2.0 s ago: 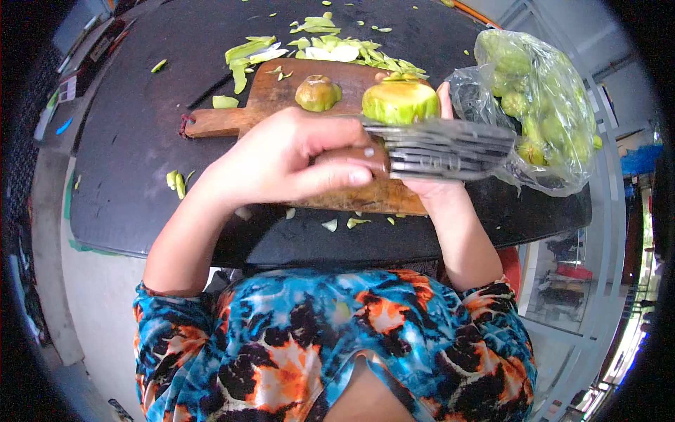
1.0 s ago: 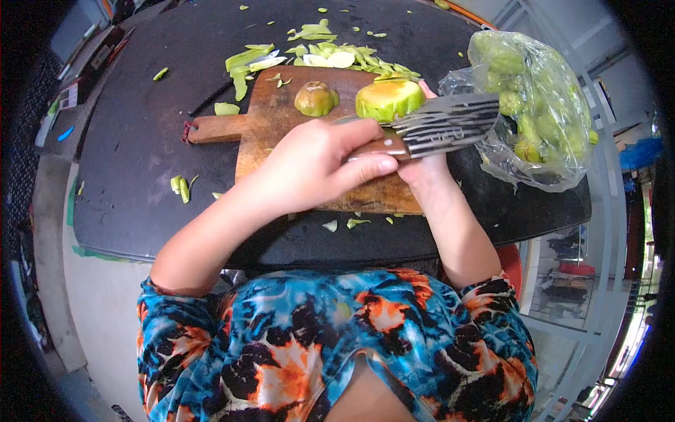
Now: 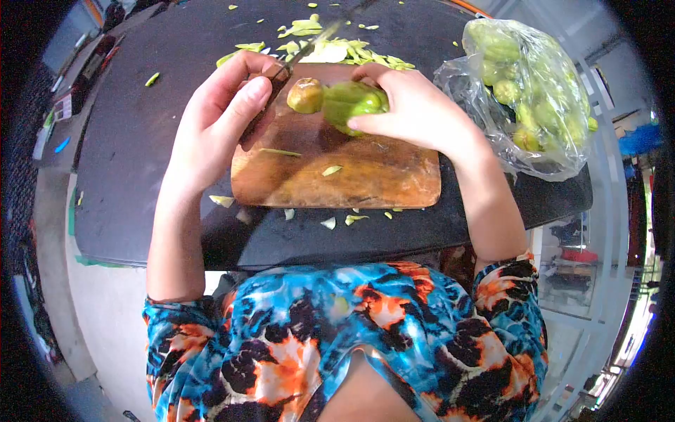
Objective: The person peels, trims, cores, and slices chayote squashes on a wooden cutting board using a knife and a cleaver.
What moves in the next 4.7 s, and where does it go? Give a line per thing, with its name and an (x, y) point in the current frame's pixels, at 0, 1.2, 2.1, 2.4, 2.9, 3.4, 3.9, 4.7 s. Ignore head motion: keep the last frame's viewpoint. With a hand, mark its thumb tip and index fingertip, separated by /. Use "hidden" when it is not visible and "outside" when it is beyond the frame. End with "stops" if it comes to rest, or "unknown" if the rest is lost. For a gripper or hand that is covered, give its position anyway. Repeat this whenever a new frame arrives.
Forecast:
striped cleaver with wooden handle: (304, 53) (322, 92) (354, 83) (359, 83) (352, 94) (364, 109) (357, 126) (321, 83)
green chayote: (354, 108) (389, 113) (391, 113) (396, 123) stops
green chayote half: hidden hidden hidden hidden hidden hidden (388, 118) (431, 75)
left hand: (264, 74)/(279, 78) (272, 100)/(272, 102) (319, 67)/(313, 104) (337, 59)/(314, 100) (343, 83)/(321, 94) (355, 124)/(336, 117) (362, 156)/(337, 141) (292, 102)/(279, 89)
right hand: (358, 122)/(364, 85) (370, 136)/(389, 90) (365, 133)/(405, 88) (428, 116)/(437, 84) (391, 35)/(384, 44) (366, 103)/(356, 95) (386, 120)/(376, 86) (436, 66)/(424, 61)

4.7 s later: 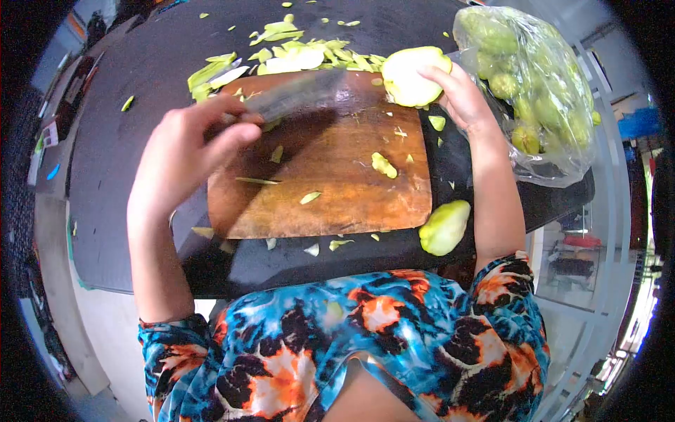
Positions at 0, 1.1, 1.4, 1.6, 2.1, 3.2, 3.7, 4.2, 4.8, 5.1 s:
striped cleaver with wooden handle: (290, 97) (322, 119) (322, 119) (322, 119) (322, 119) (300, 121) (424, 135) (323, 193) (325, 186) (375, 170)
green chayote: (445, 228) (445, 228) (457, 220) (458, 220) (435, 175) (142, 74) (311, 164) (340, 170) (338, 171) (328, 182)
green chayote half: (415, 76) (477, 90) (437, 77) (432, 79) (419, 85) (422, 95) stops
left hand: (254, 132)/(242, 115) (405, 200)/(402, 162) (434, 227)/(451, 213) (431, 232)/(448, 218) (394, 200)/(404, 178) (107, 115)/(131, 78) (297, 160)/(300, 137) (319, 196)/(303, 159) (317, 196)/(297, 169) (328, 202)/(297, 172)
right hand: (420, 65)/(407, 59) (493, 85)/(484, 59) (443, 78)/(450, 62) (431, 84)/(439, 66) (413, 94)/(420, 67) (279, 181)/(302, 143) (437, 196)/(448, 133) (364, 279)/(326, 241) (360, 264)/(323, 219) (402, 183)/(386, 137)

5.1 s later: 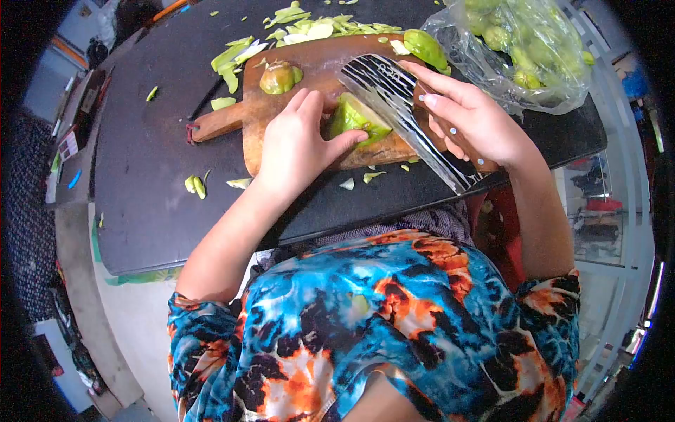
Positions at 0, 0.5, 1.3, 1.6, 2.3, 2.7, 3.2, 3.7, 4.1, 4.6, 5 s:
striped cleaver with wooden handle: (399, 108) (383, 99) (350, 121) (384, 111) (507, 65) (520, 63) (525, 77) (545, 85) (528, 78) (487, 80) (482, 81)
green chayote: (356, 120) (354, 122) (358, 111) (350, 119) (333, 110) (310, 98) (310, 98) (310, 98) (310, 98) (310, 98) (313, 93)
brownish chayote end piece: (280, 77) (280, 77) (280, 77) (280, 77) (280, 77) (280, 77) (276, 74) (273, 71) (250, 47) stops
pale chayote slices: hidden hidden (404, 80) (404, 80) (404, 80) (412, 92) (317, 27) (276, 33) stops
left hand: (359, 136)/(327, 111) (359, 137)/(326, 113) (349, 135)/(325, 114) (354, 134)/(325, 115) (351, 125)/(344, 76) (406, 121)/(425, 87) (315, 47)/(317, 30) (274, 81)/(273, 51) (322, 69)/(296, 65) (255, 55)/(233, 26) (324, 97)/(287, 72)
right hand: (426, 98)/(403, 67) (435, 128)/(401, 78) (407, 187)/(371, 137) (415, 116)/(392, 75) (518, 113)/(513, 70) (532, 103)/(528, 101) (537, 111)/(530, 115) (581, 121)/(537, 119) (559, 123)/(511, 113) (523, 121)/(485, 113) (499, 120)/(486, 119)

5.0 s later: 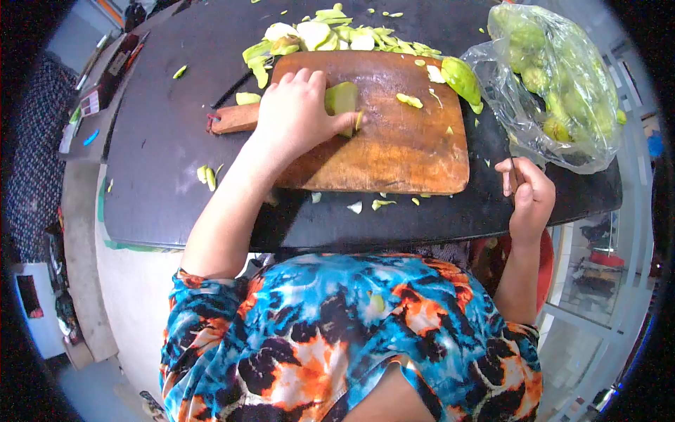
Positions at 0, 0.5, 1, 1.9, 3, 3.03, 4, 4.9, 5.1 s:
striped cleaver with wooden handle: (510, 129) (414, 18) (325, 158) (357, 101) (397, 74) (397, 76) (392, 79) (336, 133) (324, 150)
green chayote: (341, 103) (322, 68) (309, 85) (316, 73) (337, 92) (337, 93) (355, 111) (314, 77) (315, 85)
left hand: (350, 114)/(318, 81) (316, 49)/(332, 61) (260, 43)/(306, 63) (288, 51)/(324, 58) (356, 94)/(367, 66) (358, 96)/(368, 68) (394, 111)/(388, 78) (262, 36)/(331, 46) (272, 37)/(322, 53)
right hand: (517, 179)/(506, 171) (439, 80)/(448, 66) (356, 204)/(388, 158) (377, 147)/(412, 121) (445, 112)/(433, 62) (445, 113)/(434, 65) (430, 127)/(432, 107) (380, 183)/(372, 123) (370, 200)/(360, 133)

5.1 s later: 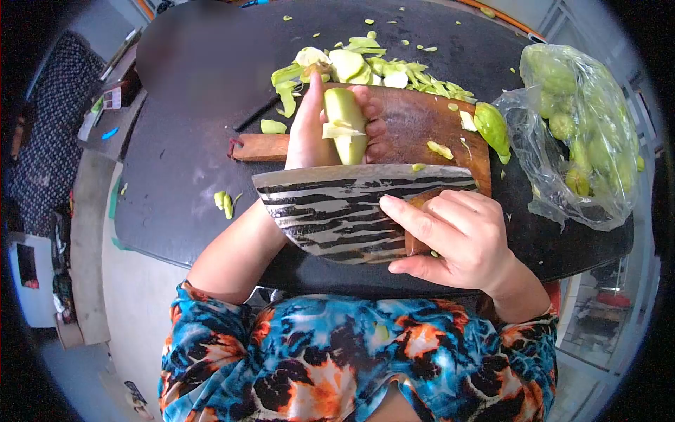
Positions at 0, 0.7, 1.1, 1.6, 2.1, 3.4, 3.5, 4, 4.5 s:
striped cleaver with wooden handle: (353, 211) (369, 182) (383, 172) (372, 188) (469, 85) (433, 97) (432, 96) (392, 152) (339, 224)
green chayote: (345, 124) (357, 115) (366, 114) (369, 114) (386, 126) (341, 101) (342, 98) (353, 98) (368, 135)
left hand: (305, 71)/(359, 97) (332, 83)/(374, 102) (328, 90)/(385, 108) (335, 89)/(395, 98) (384, 132)/(398, 104) (330, 94)/(362, 97) (326, 90)/(363, 98) (319, 83)/(367, 96) (327, 98)/(374, 116)
right hand: (394, 267)/(393, 199) (406, 234)/(405, 172) (410, 227)/(414, 170) (418, 251)/(424, 183) (492, 143)/(489, 112) (461, 160)/(462, 124) (461, 161)/(462, 122) (413, 216)/(448, 188) (370, 273)/(412, 231)

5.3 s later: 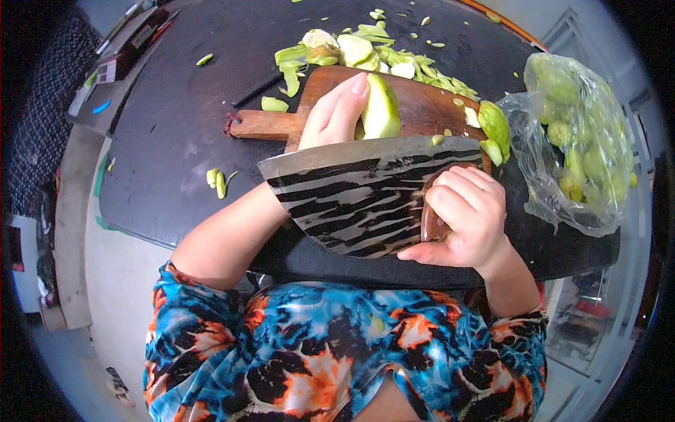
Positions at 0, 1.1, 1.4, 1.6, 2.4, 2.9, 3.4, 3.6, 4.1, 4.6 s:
striped cleaver with wooden handle: (364, 192) (366, 181) (359, 190) (382, 152) (363, 186) (360, 190) (472, 88) (391, 141) (383, 141) (384, 164)
green chayote: (380, 109) (352, 103) (361, 107) (362, 100) (355, 107) (360, 109) (336, 103) (334, 83) (364, 92) (393, 92)
left hand: (358, 85)/(373, 84) (327, 58)/(361, 111) (335, 65)/(372, 119) (336, 73)/(377, 108) (333, 66)/(370, 97) (335, 76)/(372, 102) (312, 73)/(347, 87) (306, 73)/(348, 87) (334, 87)/(384, 89) (355, 73)/(382, 87)
right hand: (396, 252)/(441, 211) (386, 242)/(432, 215) (379, 253)/(426, 221) (394, 210)/(441, 193) (384, 248)/(428, 215) (388, 253)/(435, 221) (467, 140)/(490, 151) (393, 215)/(438, 196) (386, 207)/(432, 190) (396, 228)/(441, 205)

